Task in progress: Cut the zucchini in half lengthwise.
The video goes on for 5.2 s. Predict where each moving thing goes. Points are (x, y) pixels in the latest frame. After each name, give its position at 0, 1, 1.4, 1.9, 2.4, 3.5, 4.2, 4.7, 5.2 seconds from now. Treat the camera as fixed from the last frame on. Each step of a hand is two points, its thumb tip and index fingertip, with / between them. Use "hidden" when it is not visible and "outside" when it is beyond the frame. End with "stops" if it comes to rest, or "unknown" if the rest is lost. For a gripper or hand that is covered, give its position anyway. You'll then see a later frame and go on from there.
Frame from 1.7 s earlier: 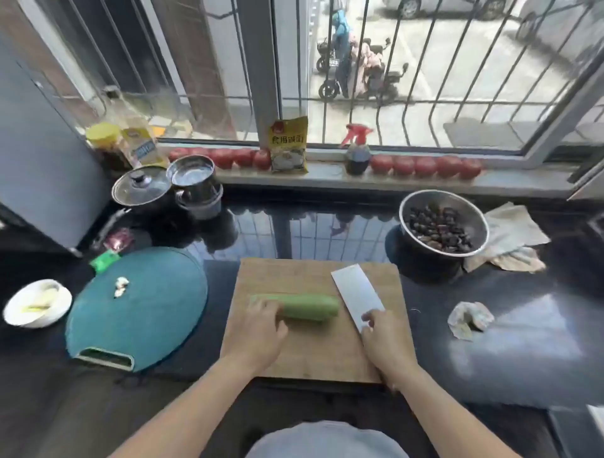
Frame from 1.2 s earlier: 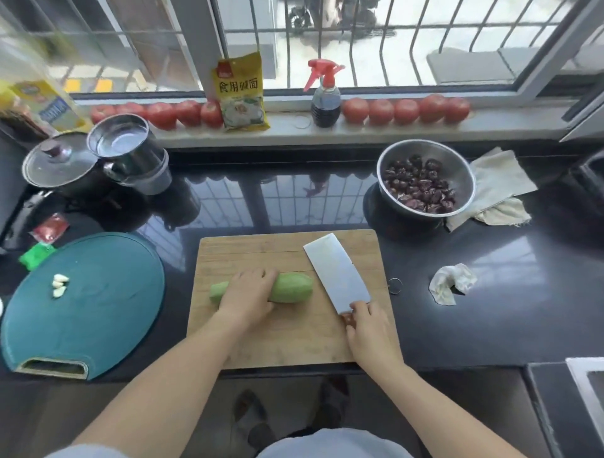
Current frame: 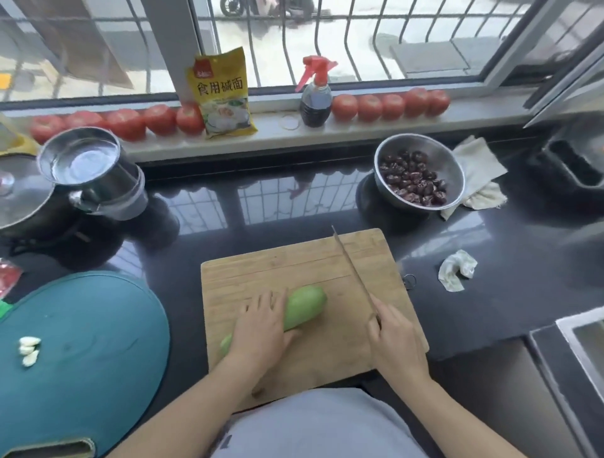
steel cleaver: (355, 270) (372, 260) (361, 265) (379, 265) (364, 273) (351, 285) (335, 298) (337, 297) (351, 304)
light green zucchini: (276, 319) (259, 319) (267, 324) (297, 320) (297, 309) (297, 308) (309, 296) stops
left hand: (299, 326)/(282, 288) (246, 291)/(282, 318) (269, 305)/(282, 319) (279, 329)/(297, 300) (270, 307)/(297, 275) (300, 304)/(286, 312) (312, 298)/(300, 297) (320, 303)/(318, 311) (323, 301)/(322, 316)
right hand: (376, 319)/(366, 287) (391, 304)/(395, 316) (383, 309)/(383, 321) (396, 301)/(397, 320) (386, 310)/(389, 330) (380, 318)/(384, 337) (362, 331)/(369, 353) (365, 332)/(374, 353) (380, 346)/(399, 370)

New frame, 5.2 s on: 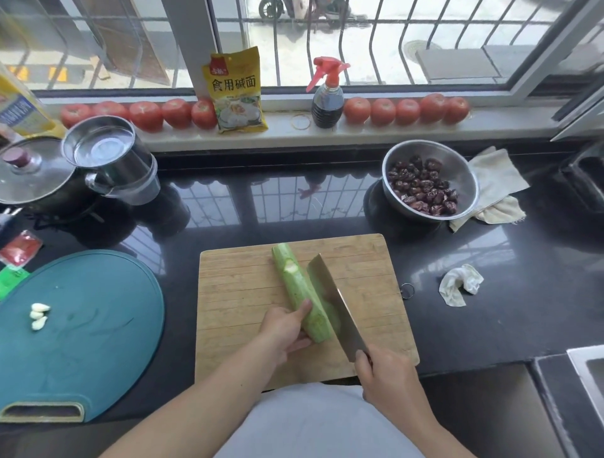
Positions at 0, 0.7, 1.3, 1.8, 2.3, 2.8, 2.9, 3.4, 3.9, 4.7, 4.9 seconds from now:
steel cleaver: (336, 306) (329, 315) (322, 311) (312, 298) (318, 301) (306, 287) (301, 276) (292, 265) (291, 267) (322, 317) (318, 312)
light green zucchini: (303, 293) (304, 292) (304, 290) (305, 291) (307, 293) (303, 290) (302, 289) (294, 281) (291, 280) (301, 290) (303, 290)
left hand: (312, 300)/(310, 315) (312, 302)/(307, 318) (310, 302)/(302, 318) (307, 303)/(302, 315) (309, 301)/(303, 308) (308, 303)/(293, 284) (308, 302)/(294, 284) (306, 309)/(293, 282) (303, 303)/(297, 285) (307, 300)/(290, 281) (307, 303)/(290, 282)
right hand: (361, 351)/(375, 378) (355, 364)/(367, 381) (344, 363)/(353, 374) (330, 347)/(339, 355) (338, 358)/(341, 357) (319, 338)/(324, 305) (315, 328)/(323, 295) (304, 309)/(316, 282) (303, 311)/(316, 282) (343, 375)/(345, 335) (340, 368)/(345, 357)

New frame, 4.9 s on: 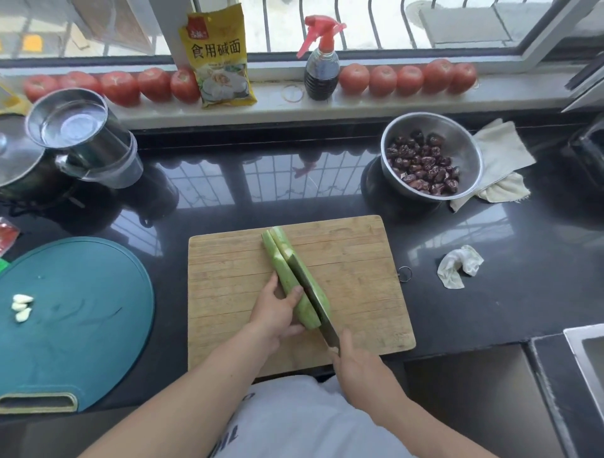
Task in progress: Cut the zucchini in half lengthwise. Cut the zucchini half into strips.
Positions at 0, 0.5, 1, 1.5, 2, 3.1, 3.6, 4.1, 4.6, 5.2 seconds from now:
steel cleaver: (312, 297) (315, 289) (360, 242) (357, 249) (374, 253) (340, 271) (291, 262) (285, 258) (279, 252) (290, 264)
light green zucchini: (295, 279) (315, 273) (318, 276) (318, 276) (318, 276) (290, 289) stops
light green zucchini half: hidden (282, 283) (279, 283) (205, 292) (219, 294) (219, 299) stops
left hand: (301, 288)/(283, 267) (294, 289)/(284, 284) (289, 292)/(274, 292) (197, 317)/(190, 274) (227, 307)/(205, 273) (291, 300)/(272, 277) (294, 296)/(269, 257) (301, 305)/(266, 252) stops
right hand: (335, 354)/(340, 343) (338, 339)/(346, 343) (370, 292)/(378, 307) (369, 295)/(381, 312) (383, 300)/(392, 313) (361, 315)/(373, 327) (321, 305)/(332, 315) (314, 299)/(322, 308) (309, 296)/(308, 289) (312, 308)/(319, 311)

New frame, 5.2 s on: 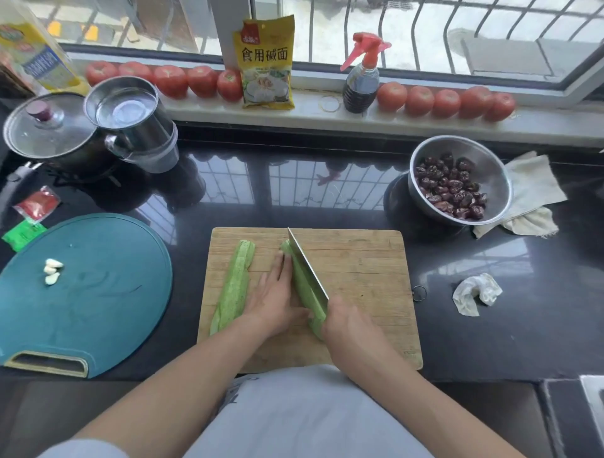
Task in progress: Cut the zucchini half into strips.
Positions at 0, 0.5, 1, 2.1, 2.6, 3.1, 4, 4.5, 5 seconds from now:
steel cleaver: (309, 266) (307, 267) (318, 295) (317, 301) (308, 273) (297, 252) (384, 286) (399, 289) (384, 292)
light green zucchini: (308, 290) (307, 292) (309, 290) (311, 290) (306, 287) (303, 285) (309, 291) (298, 312) (292, 317)
left hand: (312, 313)/(285, 250) (319, 321)/(293, 254) (318, 324)/(293, 257) (319, 323)/(293, 257) (317, 320)/(292, 258) (312, 315)/(292, 260) (304, 301)/(328, 284) (318, 319)/(296, 296) (291, 333)/(290, 297)
right hand: (325, 312)/(331, 317) (328, 317)/(331, 316) (356, 366)/(347, 359) (348, 367)/(345, 360) (327, 324)/(328, 323) (321, 299)/(321, 291) (400, 340)/(413, 354) (410, 338)/(420, 350) (407, 351)/(406, 357)

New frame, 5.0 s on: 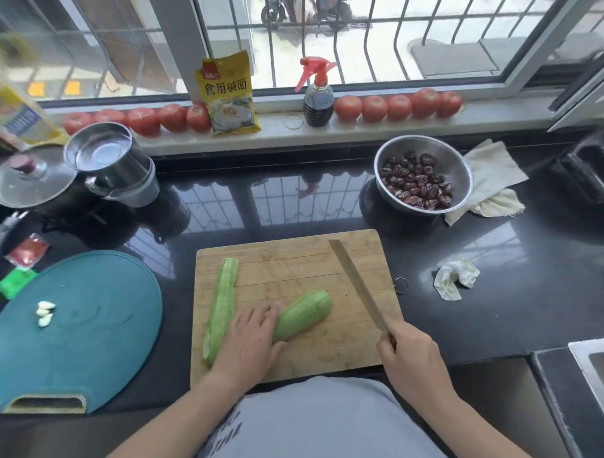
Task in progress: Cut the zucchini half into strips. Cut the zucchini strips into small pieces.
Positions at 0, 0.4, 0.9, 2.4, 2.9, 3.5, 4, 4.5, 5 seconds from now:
steel cleaver: (359, 285) (339, 285) (334, 279) (329, 297) (331, 299) (338, 290) (332, 301) (334, 295) (334, 306)
light green zucchini half: (221, 312) (222, 310) (245, 300) (230, 274) stops
left hand: (281, 339)/(276, 305) (231, 325)/(212, 318) (226, 313)/(235, 286) (309, 316)/(318, 307) (306, 314)/(320, 303) (308, 315)/(321, 298) (308, 315)/(321, 301) (308, 312)/(321, 300) (305, 320)/(320, 303)
right hand: (388, 337)/(385, 343) (367, 323)/(378, 344) (362, 315)/(373, 336) (367, 363)/(372, 359) (370, 364)/(374, 360) (366, 332)/(370, 343) (366, 346)/(368, 353) (364, 337)/(365, 345) (372, 368)/(378, 368)

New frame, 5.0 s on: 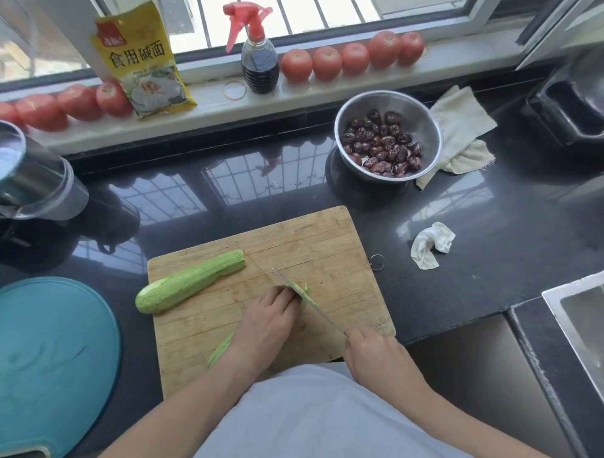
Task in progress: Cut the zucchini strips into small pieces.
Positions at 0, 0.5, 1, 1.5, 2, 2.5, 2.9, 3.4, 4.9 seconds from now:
steel cleaver: (309, 301) (311, 289) (308, 300) (310, 297) (306, 299) (310, 304) (304, 297) (310, 305) (301, 289)
left hand: (280, 319)/(294, 297) (279, 319)/(293, 299) (277, 322)/(293, 300) (276, 321)/(292, 298) (276, 325)/(292, 301) (270, 329)/(288, 302) (276, 326)/(293, 300) stops
right hand: (355, 360)/(361, 362) (344, 327)/(347, 339) (359, 370)/(363, 364) (345, 335)/(352, 349) (353, 343)/(355, 351) (350, 341)/(357, 353) (348, 340)/(350, 350) (350, 344)/(359, 357) (336, 331)/(343, 345)

